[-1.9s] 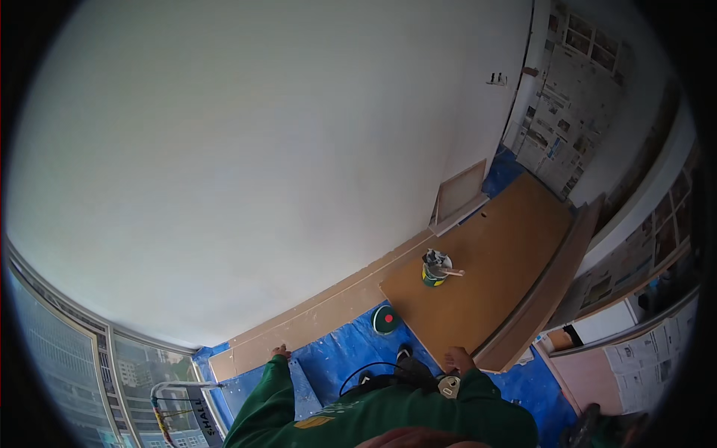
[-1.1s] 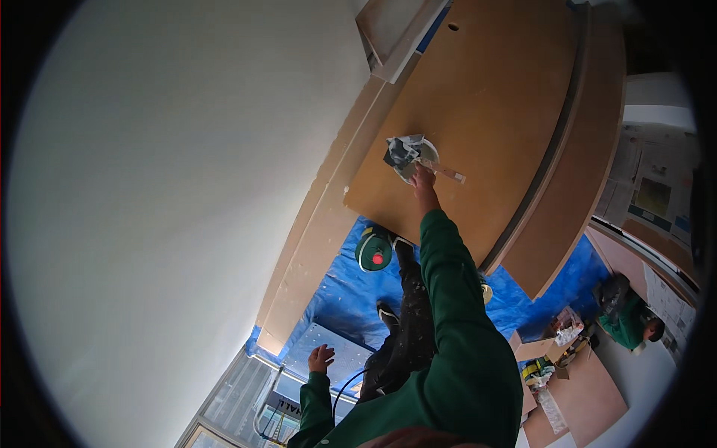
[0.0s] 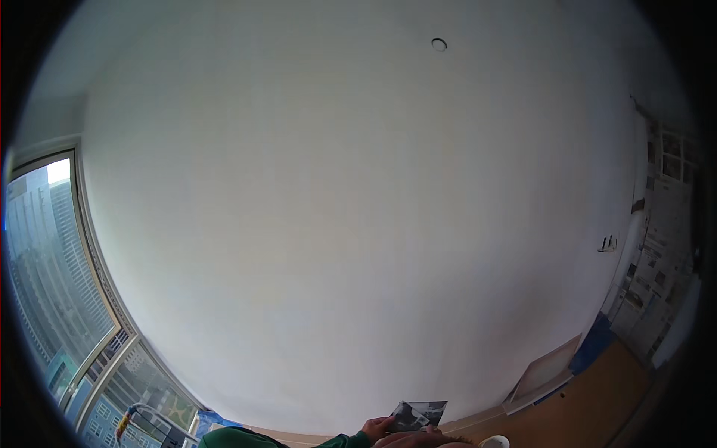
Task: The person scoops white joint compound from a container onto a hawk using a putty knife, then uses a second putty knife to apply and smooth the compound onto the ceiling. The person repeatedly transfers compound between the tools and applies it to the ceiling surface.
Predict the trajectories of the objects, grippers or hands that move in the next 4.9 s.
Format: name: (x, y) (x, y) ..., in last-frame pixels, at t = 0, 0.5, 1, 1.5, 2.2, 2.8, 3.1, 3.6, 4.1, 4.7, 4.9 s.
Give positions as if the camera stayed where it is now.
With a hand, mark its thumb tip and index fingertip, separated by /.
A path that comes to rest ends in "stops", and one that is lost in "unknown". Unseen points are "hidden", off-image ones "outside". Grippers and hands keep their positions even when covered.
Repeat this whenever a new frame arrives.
small metal putty blade: (408, 418) (333, 390) (310, 394) (315, 405) (328, 409) (410, 433) (422, 438) (438, 419) (444, 425) (440, 431) (445, 435)
wide metal putty blade: (428, 412) (427, 433) (369, 439) (374, 432) (341, 432) (435, 447) (433, 436) (445, 409) (447, 413) (440, 419) (444, 422)
left hand: (393, 417)/(395, 421) (319, 380)/(336, 376) (287, 378)/(309, 384) (304, 400)/(315, 408) (321, 399)/(333, 407) (403, 421)/(413, 427) (414, 429)/(420, 433) (430, 417)/(434, 411) (442, 417)/(435, 425) (440, 422)/(429, 430) (447, 427)/(435, 433)
right hand: (429, 429)/(427, 427) (439, 435)/(436, 425) outside/(386, 435) (380, 439)/(391, 433) (335, 445)/(352, 436) outside (435, 447)/(431, 446) outside outside outside outside

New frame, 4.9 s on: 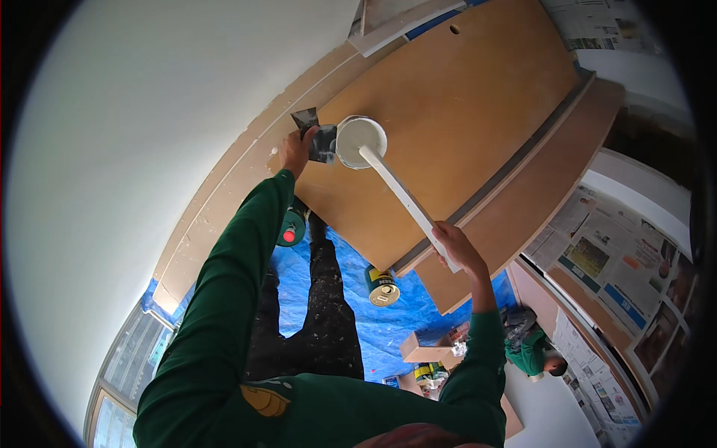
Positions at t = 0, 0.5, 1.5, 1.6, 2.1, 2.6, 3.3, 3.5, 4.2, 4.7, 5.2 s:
small metal putty blade: (320, 144) (372, 136) (353, 131) (350, 133) (353, 150) (364, 150) (366, 122) (401, 125) hidden hidden hidden
wide metal putty blade: (306, 121) (364, 111) (350, 102) (350, 101) (362, 121) (398, 121) (409, 192) (439, 232) outside hidden hidden
wooden stirring stick: (409, 205) (409, 194) (420, 202) (405, 195) (379, 171) stops
left hand: (316, 128)/(304, 144) (359, 115)/(355, 134) (341, 107)/(344, 126) (339, 109)/(342, 128) (346, 121)/(347, 139) (360, 120)/(360, 137) (363, 84)/(361, 104) (389, 73)/(393, 103) unknown
right hand: (434, 228)/(429, 237) (445, 243)/(443, 231) (435, 256)/(443, 238) (423, 239)/(428, 224) (394, 184)/(396, 180) (410, 131)/(403, 130) (427, 205)/(419, 198) (467, 241)/(459, 226) outside/(512, 445) unknown

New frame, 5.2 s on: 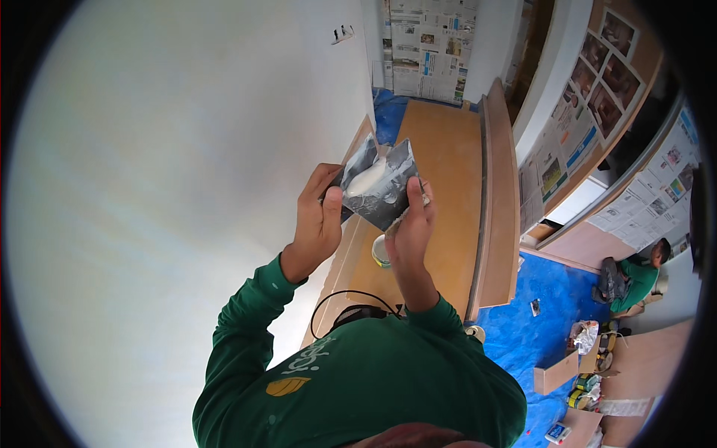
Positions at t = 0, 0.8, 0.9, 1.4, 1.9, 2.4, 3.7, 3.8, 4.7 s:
small metal putty blade: (355, 174) (329, 203) (327, 210) (312, 204) (314, 209) (298, 206) (298, 206) (320, 209) (336, 269)
wide metal putty blade: (387, 188) (354, 231) (361, 217) (391, 167) (351, 204) (375, 186) (377, 228) (372, 249) (327, 237)
left hand: (337, 186)/(351, 177) (297, 183)/(339, 182) (294, 190)/(334, 187) (274, 194)/(304, 188) (282, 197)/(308, 193) (263, 197)/(285, 193) (262, 192)/(289, 190) (284, 196)/(309, 195) (307, 261)/(327, 255)
right hand: (419, 180)/(406, 174) (364, 249)/(346, 251) (371, 233)/(349, 231) (401, 182)/(399, 157) (360, 224)/(356, 193) (391, 201)/(389, 173) (379, 223)/(378, 239) (361, 239)/(366, 258) (344, 250)/(336, 247)

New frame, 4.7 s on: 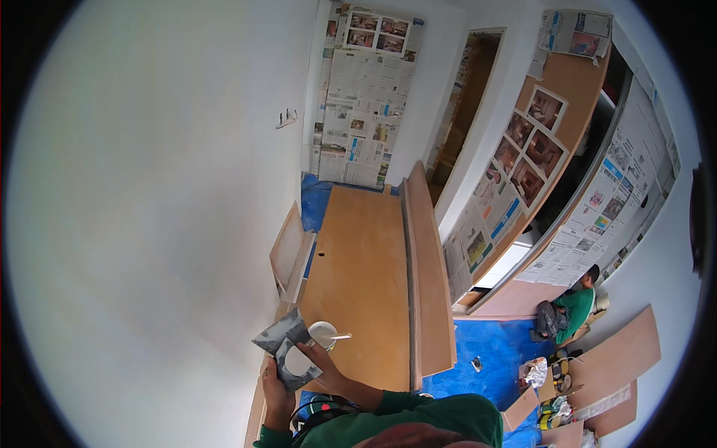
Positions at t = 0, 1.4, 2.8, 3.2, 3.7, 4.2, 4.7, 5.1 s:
small metal putty blade: (296, 364) (249, 415) (256, 411) (257, 401) (258, 400) (257, 398) (249, 383) (254, 395)
wide metal putty blade: (282, 334) (243, 396) (247, 390) (246, 380) (244, 382) (243, 379) (242, 355) (260, 367)
green lidded paint bucket: hidden (326, 410) (321, 402) (312, 373) (318, 340) (321, 342) stops
small green can with red lid: (325, 408) (325, 408) (316, 405) (308, 375) (314, 342) (316, 349) (340, 343) (397, 396)
left hand: (266, 358)/(284, 351) (221, 405)/(231, 405) (227, 407)/(235, 409) (227, 399)/(236, 400) (229, 398)/(237, 401) (227, 394)/(235, 397) (219, 374)/(231, 377) (231, 380)/(245, 380)
right hand: (300, 345)/(290, 343) (311, 418)/(319, 417) (315, 396)/(321, 405) (305, 367)/(311, 374) (308, 334)/(318, 339) (309, 346)/(317, 347) (341, 335)/(342, 344) (392, 395)/(403, 392)

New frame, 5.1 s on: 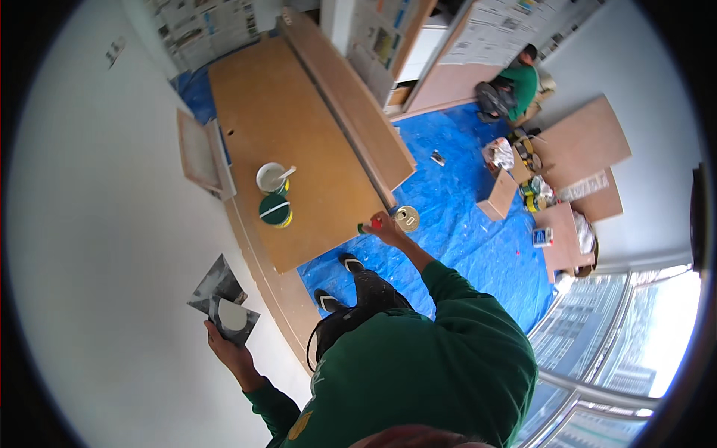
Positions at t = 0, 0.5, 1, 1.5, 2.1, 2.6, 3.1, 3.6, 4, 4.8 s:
small metal putty blade: (233, 319) (378, 254) (499, 189) (494, 113) (494, 69) (502, 50) (451, 34) (453, 50) (462, 47) (500, 53)
wide metal putty blade: (217, 287) (379, 214) (503, 159) (492, 88) (485, 47) (490, 30) (434, 14) (432, 31) (444, 30) (486, 35)
small green can with red lid: (369, 226) (460, 349) (492, 290) (516, 234) (533, 177) (550, 11) hidden hidden hidden hidden
left hand: (203, 323)/(217, 310) (358, 247)/(363, 232) (495, 171)/(488, 167) (486, 90)/(480, 93) (493, 55)/(483, 57) (499, 36)/(490, 38) (446, 24)/(435, 26) (456, 51)/(439, 49) (469, 48)/(451, 46) (506, 51)/(492, 50)
right hand: (364, 228)/(373, 219) (463, 340)/(458, 352) (495, 286)/(493, 292) (492, 277)/(494, 283) (532, 174)/(536, 175) (548, 15)/(551, 11) unknown

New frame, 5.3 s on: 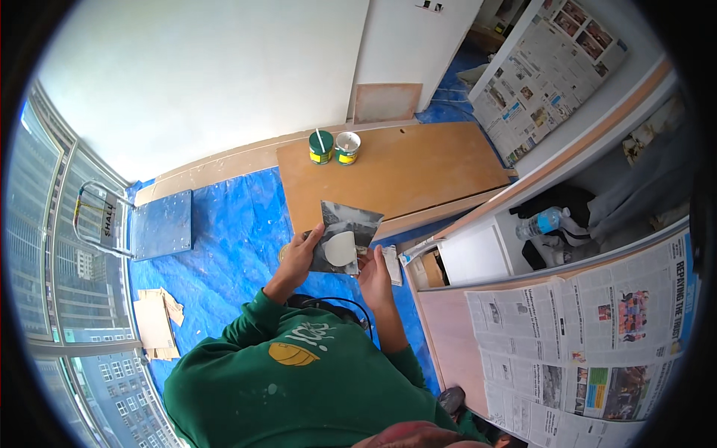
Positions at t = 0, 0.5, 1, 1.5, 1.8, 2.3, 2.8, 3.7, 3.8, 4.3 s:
small metal putty blade: (336, 252) (225, 208) (206, 178) (216, 136) (215, 100) (234, 73) (277, 46) (306, 19) (306, 21) (312, 22)
wide metal putty blade: (351, 224) (307, 207) (346, 222) (345, 191) (337, 169) (338, 157) (378, 114) (393, 81) (393, 74) (401, 72)
left hand: (321, 226)/(334, 233) (209, 189)/(222, 198) (185, 163)/(197, 169) (201, 123)/(210, 129) (207, 87)/(214, 93) (227, 61)/(233, 69) (272, 34)/(277, 42) (302, 7)/(308, 16) stops
right hand: (379, 246)/(356, 241) (314, 218)/(308, 215) (348, 231)/(344, 230) (346, 197)/(342, 198) (335, 175)/(334, 177) (333, 163)/(335, 166) (378, 117)/(375, 119) (391, 82)/(390, 86) (393, 74)/(391, 79) (402, 74)/(399, 76)

